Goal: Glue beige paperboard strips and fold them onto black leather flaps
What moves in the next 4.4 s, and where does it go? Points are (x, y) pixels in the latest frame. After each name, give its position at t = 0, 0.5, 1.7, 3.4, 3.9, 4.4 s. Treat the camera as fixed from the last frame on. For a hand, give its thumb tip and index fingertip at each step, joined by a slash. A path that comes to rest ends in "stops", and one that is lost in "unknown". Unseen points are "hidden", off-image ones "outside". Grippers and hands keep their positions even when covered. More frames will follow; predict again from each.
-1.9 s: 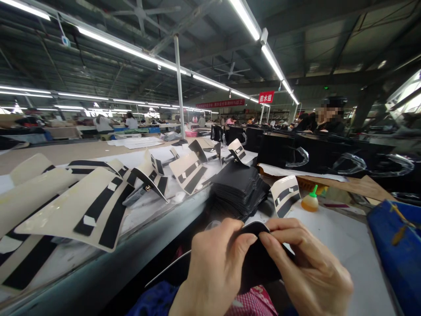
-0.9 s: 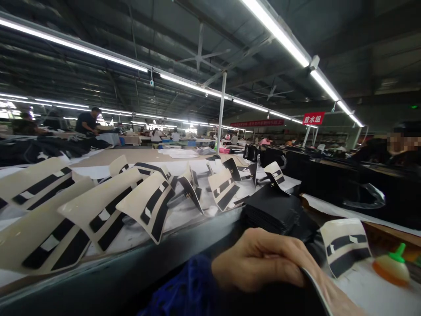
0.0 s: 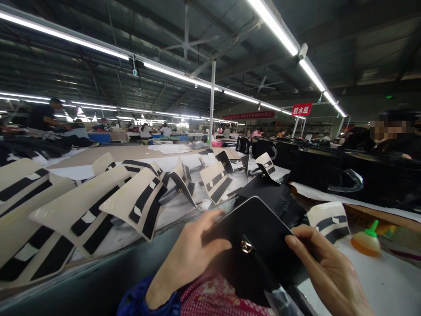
black leather flap with handle and gold fittings: (257, 250) (231, 244) (245, 261) (230, 261) outside hidden
left hand: (229, 237)/(225, 211) (220, 226)/(218, 221) (245, 235)/(246, 210) unknown
right hand: (286, 233)/(289, 241) (266, 224)/(263, 219) (254, 227)/(262, 250) (271, 269)/(272, 265) outside (337, 219)/(331, 218)

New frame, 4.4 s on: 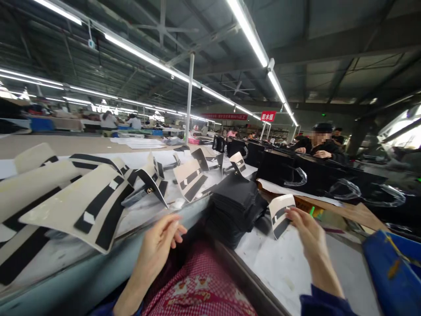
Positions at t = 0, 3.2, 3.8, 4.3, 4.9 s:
black leather piece: (236, 189) (198, 304) (198, 297) (195, 299) (197, 300)
beige paperboard panel with black strips: hidden (216, 248) (201, 242) (197, 245) (197, 247)
left hand: (178, 219)/(181, 221) (209, 259)/(210, 267) (210, 265)/(217, 241) (208, 274)/(215, 239) (207, 278)/(217, 244)
right hand: (290, 209)/(286, 208) (225, 287)/(212, 278) (220, 265)/(208, 249) (220, 264)/(205, 251) (224, 265)/(207, 249)

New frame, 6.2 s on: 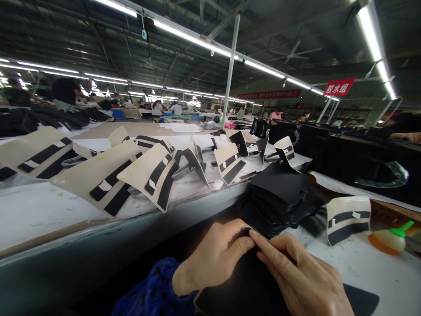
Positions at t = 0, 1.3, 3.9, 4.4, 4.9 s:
black leather piece: (257, 288) (252, 276) (296, 269) (296, 268) (307, 275)
beige paperboard panel with black strips: hidden (252, 238) (316, 233) (328, 242) (321, 230)
left hand: (254, 237)/(254, 249) (235, 231)/(244, 244) (260, 232)/(270, 233) (283, 239)/(285, 244) (282, 234)/(301, 229)
right hand: (270, 253)/(253, 231) (287, 247)/(273, 234) unknown

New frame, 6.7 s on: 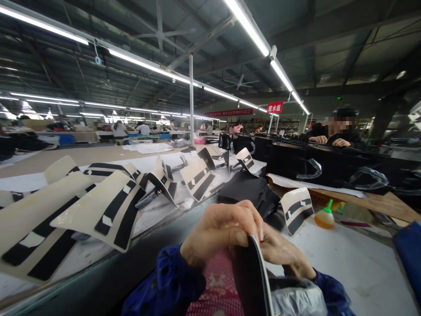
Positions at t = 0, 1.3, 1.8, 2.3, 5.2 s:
black leather piece: (250, 279) (227, 261) (394, 223) hidden hidden
black leather piece: (243, 188) (243, 188) (243, 188) (243, 188) (237, 273)
beige paperboard panel with black strips: (36, 226) (36, 226) (36, 226) (36, 226) (241, 231)
right hand: (244, 231)/(242, 243) (271, 264)/(267, 251) outside (303, 208)/(295, 200) (249, 251)/(231, 244)

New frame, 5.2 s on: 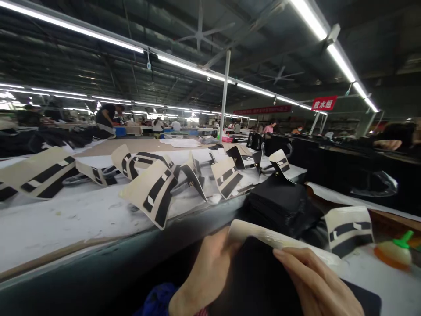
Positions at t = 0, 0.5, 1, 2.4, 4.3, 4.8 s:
black leather piece: (266, 281) (268, 295) (270, 296) (269, 306) (267, 285) (322, 281)
beige paperboard panel with black strips: (276, 239) (265, 237) (267, 239) (256, 254) (303, 239) (338, 252)
left hand: (243, 239)/(253, 236) (258, 252)/(261, 230) (263, 260)/(264, 228) (238, 257)/(248, 256) (206, 235)/(213, 236) (246, 245)/(245, 256)
right hand: (290, 263)/(269, 249) (279, 256)/(262, 243) (277, 259)/(260, 243) (285, 258)/(286, 248) (353, 282)/(340, 277) unknown

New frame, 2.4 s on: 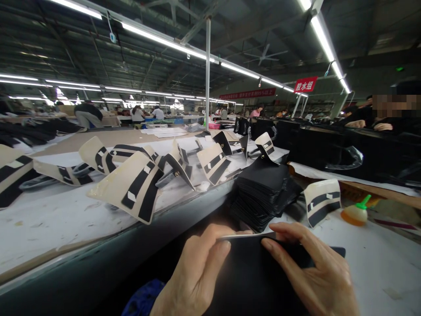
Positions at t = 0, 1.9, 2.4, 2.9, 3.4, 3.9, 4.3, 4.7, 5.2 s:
black leather piece: (257, 276) (258, 261) (298, 250) (277, 246) (278, 244) (281, 258) (294, 265) (291, 267) (287, 267)
beige paperboard panel with black strips: (243, 235) (288, 216) (316, 224) (293, 217) (297, 218) (301, 219) (302, 224) (298, 229) (294, 235)
left hand: (225, 243)/(235, 239) (191, 225)/(199, 225) (233, 228)/(234, 239) (242, 228)/(249, 237) (255, 221)/(265, 224) (279, 227)/(286, 234) (288, 231)/(295, 224) (280, 237)/(288, 253) (277, 243)/(282, 262)
right hand: (270, 236)/(271, 227) (328, 247)/(317, 243) unknown

